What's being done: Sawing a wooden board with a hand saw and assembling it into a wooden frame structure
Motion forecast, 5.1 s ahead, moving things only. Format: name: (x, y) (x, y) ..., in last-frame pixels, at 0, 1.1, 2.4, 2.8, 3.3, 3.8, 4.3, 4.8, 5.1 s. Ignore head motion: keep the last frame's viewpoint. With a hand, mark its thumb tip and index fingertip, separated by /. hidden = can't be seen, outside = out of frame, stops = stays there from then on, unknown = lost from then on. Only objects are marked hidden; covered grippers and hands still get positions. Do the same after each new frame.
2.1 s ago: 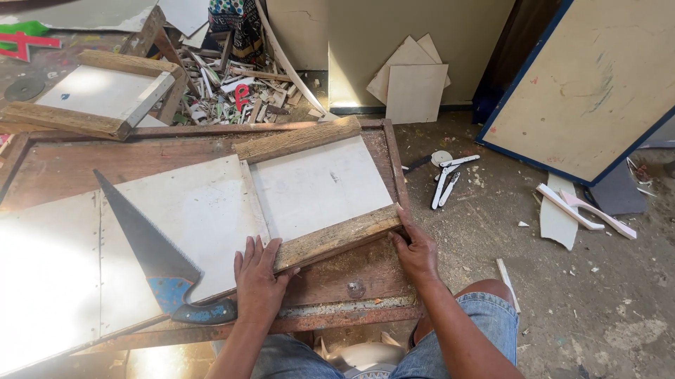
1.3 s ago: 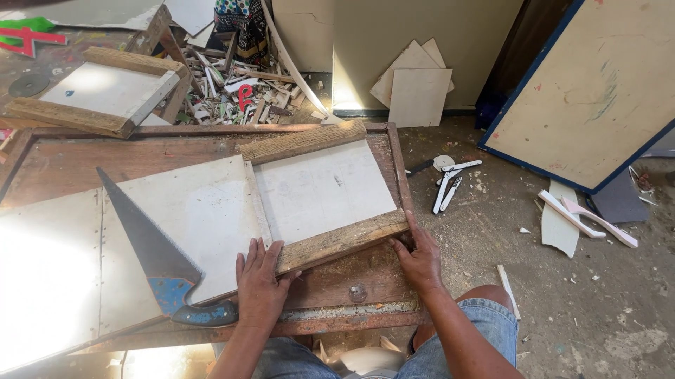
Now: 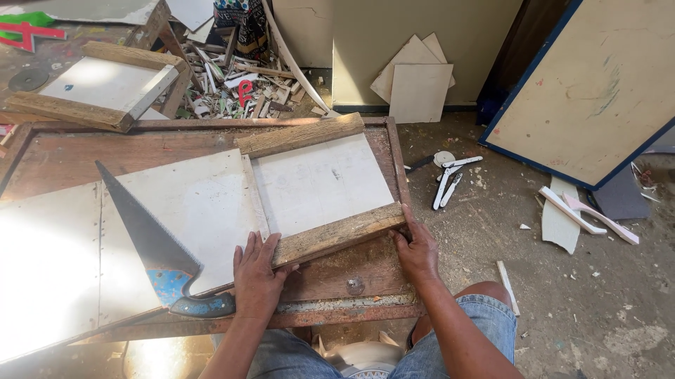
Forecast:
left hand: (293, 266)/(277, 233) (316, 262)/(279, 212) (312, 265)/(291, 230) (313, 264)/(287, 241) (313, 262)/(287, 243) (313, 264)/(287, 243) (313, 265)/(287, 243) (312, 262)/(288, 244) (306, 264)/(286, 239)
right hand: (391, 235)/(406, 205) (395, 161)/(401, 150) (356, 119)/(363, 127) (355, 119)/(361, 127) (353, 117)/(360, 125) (353, 118)/(361, 128) (353, 118)/(359, 127) (373, 116)/(367, 133) (400, 191)/(395, 204)

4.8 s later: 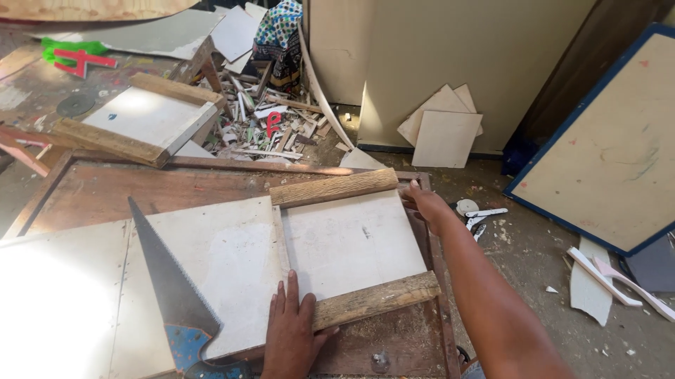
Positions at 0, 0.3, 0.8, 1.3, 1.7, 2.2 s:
left hand: (336, 331)/(313, 310) (330, 333)/(312, 303) (326, 335)/(311, 304) (332, 333)/(312, 305) (331, 334)/(314, 309) (338, 343)/(310, 289)
right hand: (411, 180)/(402, 193) (438, 267)/(430, 276) (432, 289)/(433, 285) (431, 289)/(436, 296) (373, 267)/(380, 250) (354, 280)/(372, 254)

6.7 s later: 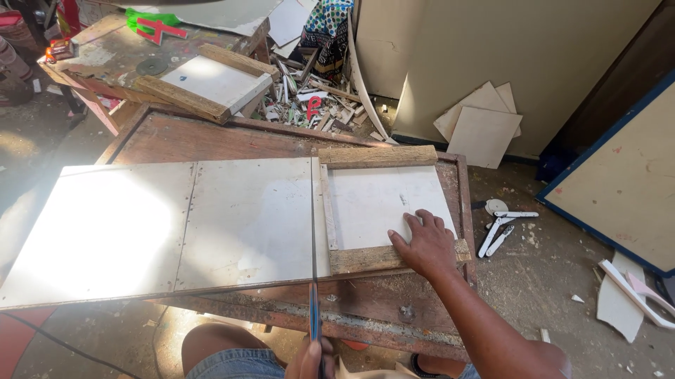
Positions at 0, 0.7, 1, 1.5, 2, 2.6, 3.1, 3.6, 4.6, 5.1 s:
hand saw with blue handle: (314, 263) (320, 216) (328, 216) (325, 204) (327, 219) (326, 207) (327, 222) (322, 211) (329, 211) (338, 278)
left hand: (312, 342)/(335, 356) (315, 244)/(339, 263) (328, 246)/(349, 267) (328, 232)/(345, 255) (332, 253)/(352, 277) (331, 238)/(351, 259) (332, 256)/(353, 280) (325, 242)/(343, 265) (346, 273)/(352, 293) (350, 373)/(352, 368)

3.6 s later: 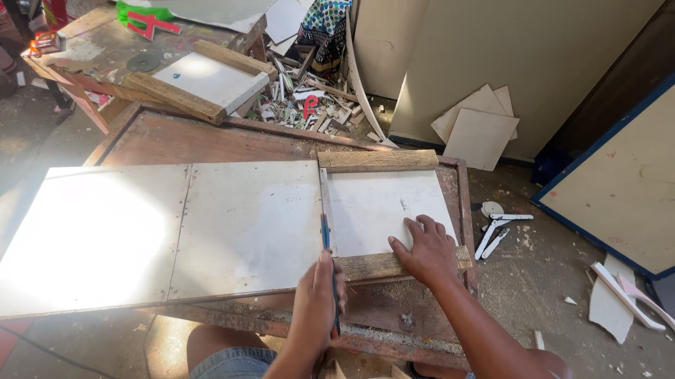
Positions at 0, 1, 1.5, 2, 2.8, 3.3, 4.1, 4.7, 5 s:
hand saw with blue handle: (324, 221) (332, 221) (336, 285) (330, 290) (331, 271) (332, 261) (333, 299) (330, 268) (335, 301)
left hand: (327, 254)/(345, 277) (349, 287)/(355, 306) outside/(351, 378) (358, 376)/(352, 370) (354, 357)/(350, 348) (349, 349)/(342, 347) outside (354, 350)/(350, 348) outside

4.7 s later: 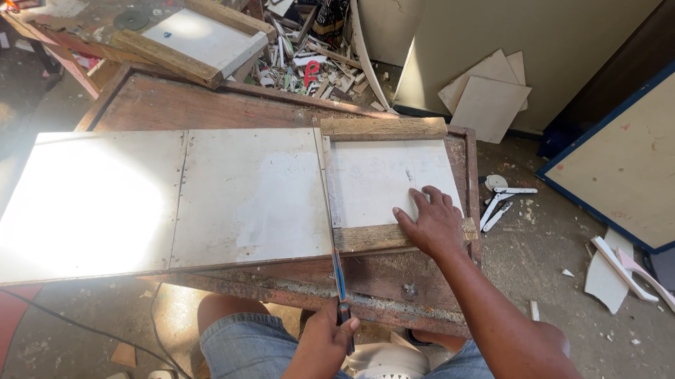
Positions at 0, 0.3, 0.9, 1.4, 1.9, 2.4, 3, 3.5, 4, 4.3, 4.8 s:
hand saw with blue handle: (332, 237) (337, 270) (329, 232) (333, 224) (335, 228) (333, 246) (221, 268) (220, 248) (219, 224) (406, 194) (478, 181)
white panel with wooden frame rails: (391, 183) (391, 183) (391, 183) (391, 183) (391, 183) (391, 183) (396, 185) (342, 201) (207, 168) stops
long white board: (238, 195) (238, 195) (238, 195) (238, 195) (238, 195) (238, 195) (238, 195) (238, 195) (238, 195) (238, 195) (252, 204)
left hand: (356, 316)/(351, 314) (364, 358)/(357, 350) (347, 302)/(342, 318) (352, 295)/(350, 308) (351, 293)/(350, 305) (348, 326)/(345, 340) (274, 335)/(268, 336) unknown
right hand: (396, 208)/(412, 190) (396, 208)/(412, 190) (395, 208)/(412, 190) (396, 208)/(412, 190) (396, 208)/(412, 190) (396, 208)/(412, 190) (401, 253)/(401, 219) (354, 281)/(345, 246) (307, 307)/(270, 281) (379, 266)/(360, 274) (466, 209)/(496, 183)

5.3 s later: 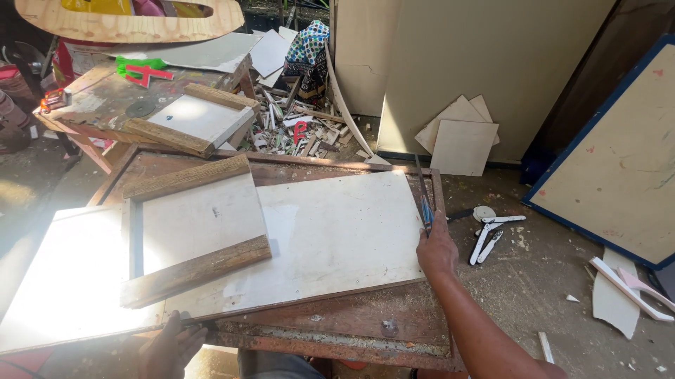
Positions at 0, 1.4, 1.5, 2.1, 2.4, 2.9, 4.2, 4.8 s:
hand saw with blue handle: (424, 200) (514, 222) (512, 222) (543, 261) (560, 258) (532, 269) (472, 288) (424, 283)
white panel with wooden frame rails: (197, 226) (197, 226) (197, 226) (222, 235) (192, 227) (229, 223) stops
long white board: (232, 255) (315, 257) (317, 257) (309, 262) (309, 262) (309, 265) (331, 247) (331, 247)
left hand: (178, 309)/(187, 323) (318, 315)/(314, 327) (329, 307)/(318, 289) (204, 306)/(229, 273) (167, 295)/(170, 261) (134, 314)/(116, 335) (385, 299)/(381, 278) (417, 296)/(396, 252)
right hand: (422, 230)/(441, 211) (518, 261)/(532, 245) (519, 263)/(533, 247) (531, 307)/(554, 289) (538, 302)/(565, 290) (524, 294)/(547, 286) (482, 355)/(499, 328) (431, 349)/(445, 324)

